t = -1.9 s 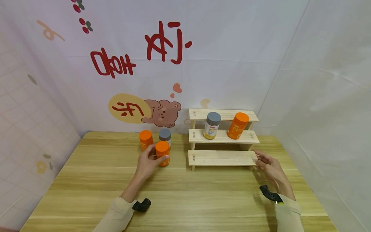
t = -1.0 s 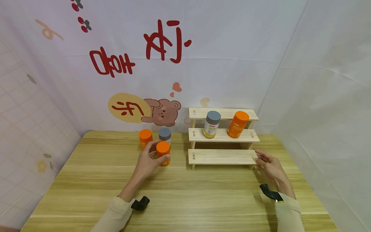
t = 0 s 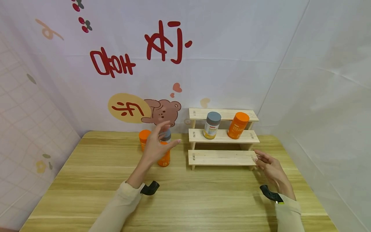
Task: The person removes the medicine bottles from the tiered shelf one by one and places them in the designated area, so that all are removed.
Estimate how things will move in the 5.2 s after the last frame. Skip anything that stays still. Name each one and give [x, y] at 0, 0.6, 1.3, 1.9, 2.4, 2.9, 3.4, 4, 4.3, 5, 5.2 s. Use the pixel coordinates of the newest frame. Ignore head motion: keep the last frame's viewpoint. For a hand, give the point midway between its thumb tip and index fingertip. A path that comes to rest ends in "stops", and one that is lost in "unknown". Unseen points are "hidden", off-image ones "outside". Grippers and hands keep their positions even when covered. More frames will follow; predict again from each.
white medicine bottle with gray cap: [212, 126] [212, 126] [212, 126] [212, 125] [212, 126] [206, 127] [198, 130] [184, 132] [175, 133] [155, 136] [150, 138]
left hand: [175, 132] [192, 125] [207, 124] [213, 123] [213, 123] [207, 125] [199, 129] [184, 131] [176, 133] [155, 136] [149, 137]

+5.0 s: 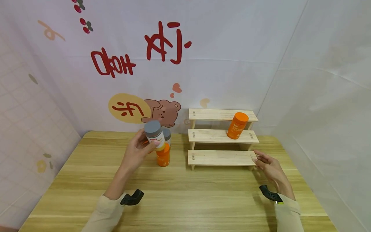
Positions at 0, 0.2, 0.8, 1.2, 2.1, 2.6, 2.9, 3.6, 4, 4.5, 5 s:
white medicine bottle with gray cap: [155, 135] [150, 137] [140, 144] [141, 151] [142, 155] stops
left hand: [155, 135] [149, 137] [139, 144] [139, 150] [140, 154] [136, 147] [134, 142] [152, 134] [171, 133] [189, 134] [205, 133]

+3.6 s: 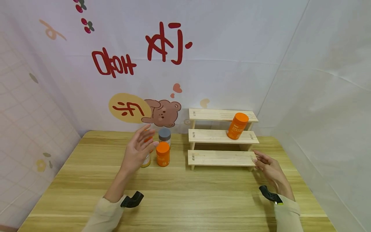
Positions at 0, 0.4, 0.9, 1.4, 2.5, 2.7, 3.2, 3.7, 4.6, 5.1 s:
orange medicine bottle: [238, 126] [238, 126] [238, 126] [238, 126] [238, 126] [238, 126] [238, 126] [237, 127] [235, 132] [230, 135]
left hand: [152, 134] [171, 133] [189, 134] [205, 133] [230, 127] [234, 126] [242, 125] [241, 125] [240, 129] [234, 134]

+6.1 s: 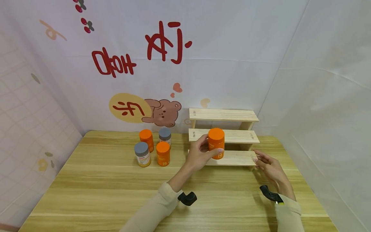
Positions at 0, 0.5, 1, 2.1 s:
orange medicine bottle: [216, 144] [204, 145] [190, 151] [167, 170]
left hand: [220, 143] [206, 145] [192, 150] [169, 171]

